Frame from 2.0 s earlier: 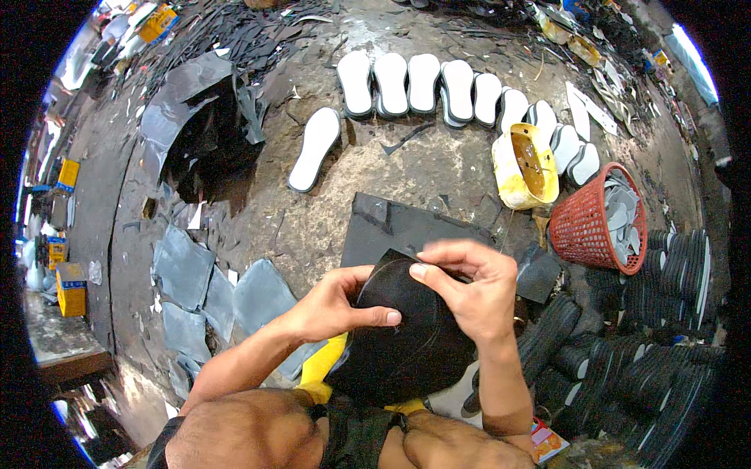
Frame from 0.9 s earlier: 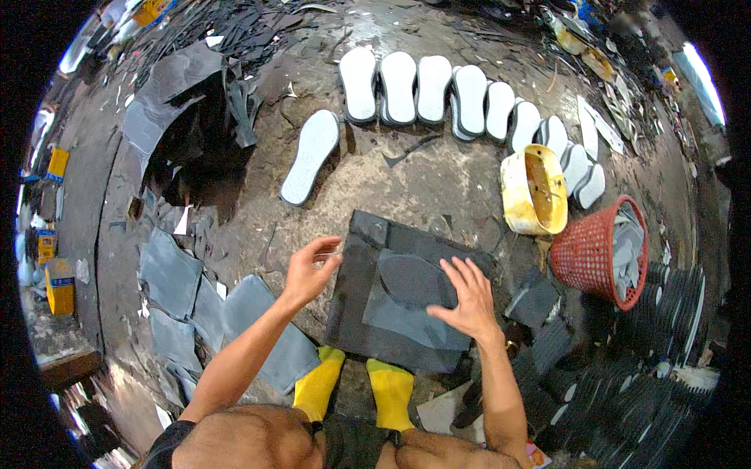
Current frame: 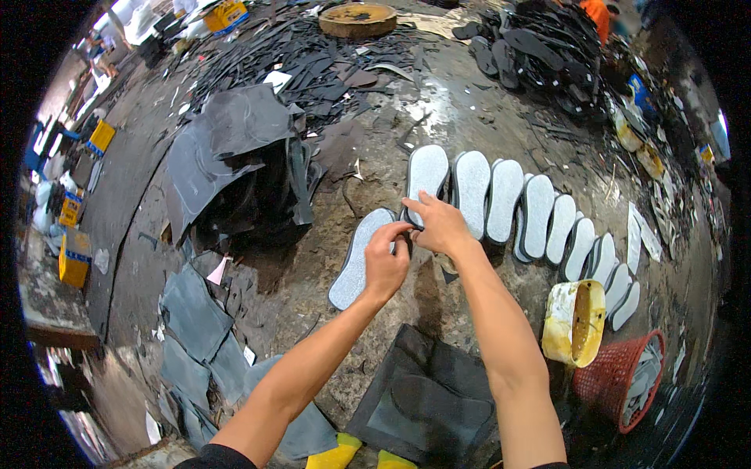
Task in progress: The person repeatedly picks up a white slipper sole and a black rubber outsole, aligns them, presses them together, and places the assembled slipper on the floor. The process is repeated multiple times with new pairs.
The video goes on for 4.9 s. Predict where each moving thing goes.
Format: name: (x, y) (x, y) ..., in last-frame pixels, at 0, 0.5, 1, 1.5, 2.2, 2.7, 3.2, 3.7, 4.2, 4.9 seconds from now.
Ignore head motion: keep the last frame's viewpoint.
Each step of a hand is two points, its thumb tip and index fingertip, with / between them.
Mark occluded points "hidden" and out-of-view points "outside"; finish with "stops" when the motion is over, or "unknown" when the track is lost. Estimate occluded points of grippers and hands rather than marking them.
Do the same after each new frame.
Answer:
dark rubber sheet with sole attached: (432, 413) (432, 413) (432, 413) (432, 413) (432, 413) (432, 413) (456, 426) (488, 424) (454, 458) (432, 468)
white and black slipper sole: (426, 179) (444, 150) (538, 316) (441, 438) (425, 431) (440, 436) hidden hidden hidden hidden
left hand: (401, 237)/(406, 224) (422, 240)/(418, 211) (456, 343)/(457, 325) (384, 410)/(385, 398) (375, 407)/(372, 393) (406, 437)/(422, 426) (436, 424)/(451, 420) (429, 448)/(446, 433) outside/(451, 447) outside/(417, 462)
right hand: (421, 227)/(410, 199) (457, 168)/(459, 144) (541, 317)/(544, 295) (494, 430)/(500, 417) (467, 433)/(476, 423) (470, 434)/(488, 424) (476, 466)/(491, 439) (507, 463)/(537, 426) (506, 467)/(542, 451) outside

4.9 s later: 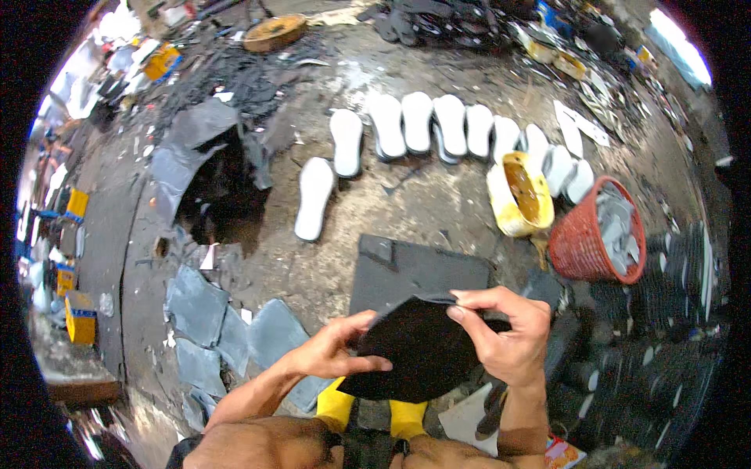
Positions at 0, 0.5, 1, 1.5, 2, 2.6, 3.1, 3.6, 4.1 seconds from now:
dark rubber sheet with sole attached: (420, 347) (393, 340) (404, 298) (395, 313) (399, 315) (407, 306) (415, 313) (363, 254) (377, 276)
left hand: (385, 368)/(396, 334) (378, 318)/(389, 297) (365, 304)/(372, 283) (359, 315)/(363, 296) (362, 316)/(368, 301) (370, 364)/(374, 332) (371, 326)/(358, 311) (310, 307)/(302, 278) (311, 334)/(306, 296)
right hand: (456, 311)/(465, 303) (415, 311)/(416, 286) (410, 307)/(421, 260) (400, 283)/(400, 251) (402, 281)/(396, 256) (395, 338)/(406, 310) (459, 335)/(463, 333) (426, 304)/(435, 293) (356, 317)/(354, 273)

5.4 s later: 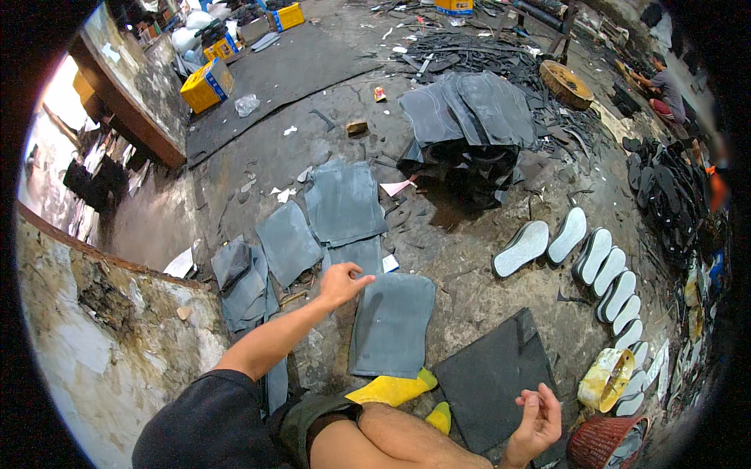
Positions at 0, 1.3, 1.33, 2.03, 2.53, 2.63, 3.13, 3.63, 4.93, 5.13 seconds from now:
grey rubber sheet: (392, 325) (394, 338) (394, 338) (488, 381) (497, 386) (500, 391) (513, 398) stops
narrow grey rubber sheet: hidden (374, 353) (374, 353) (389, 316) stops
white and black slipper sole: (637, 354) (637, 354) (637, 354) (637, 354) (637, 354) (637, 354) (637, 354) (635, 357) (572, 390) (548, 394)
left hand: (369, 274)/(361, 270) (395, 327)/(406, 309) (393, 324)/(406, 306) (359, 288)/(378, 262) (359, 282)/(365, 271) (361, 287)/(367, 280) (404, 332)/(414, 324) (401, 350)/(413, 335) (536, 356)/(533, 346) (508, 352)/(503, 357)
right hand: (530, 399)/(542, 383) (405, 348)/(407, 343) (405, 349)/(407, 344) (519, 408)/(526, 404) (497, 411)/(508, 405) (503, 417)/(514, 415) (636, 381)/(637, 381) (621, 361)/(622, 374) (574, 399)/(594, 385) (569, 437)/(575, 428)

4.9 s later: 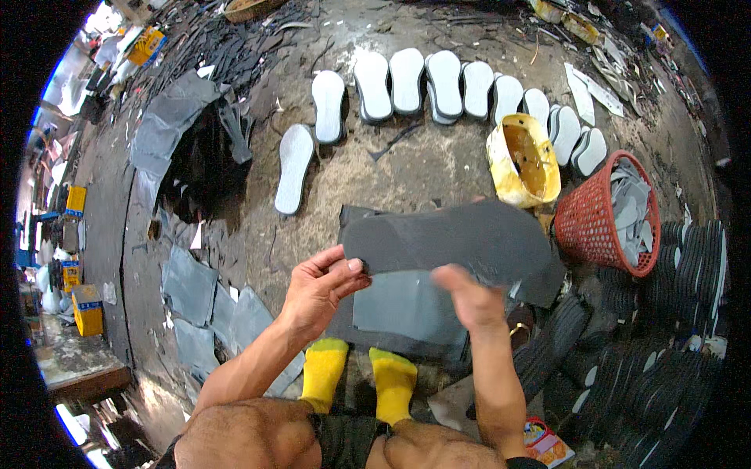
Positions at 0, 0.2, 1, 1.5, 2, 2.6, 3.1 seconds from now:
grey rubber sheet: (405, 305) (405, 305) (405, 305) (405, 305) (418, 291) (423, 279) (379, 336)
white and black slipper sole: (446, 243) (426, 272) (414, 318) (423, 318) hidden hidden hidden
left hand: (353, 260)/(355, 246) (335, 278)/(340, 285) (359, 313)/(357, 308) (393, 333)/(401, 319) (375, 297)/(401, 297) (365, 315)/(386, 294) (372, 360)/(382, 320)
right hand: (448, 259)/(475, 208) (521, 280)/(524, 259) (466, 328)/(474, 316) (461, 327)/(472, 315) (483, 324)/(473, 309) (430, 326)/(443, 303) (402, 302)/(408, 287)

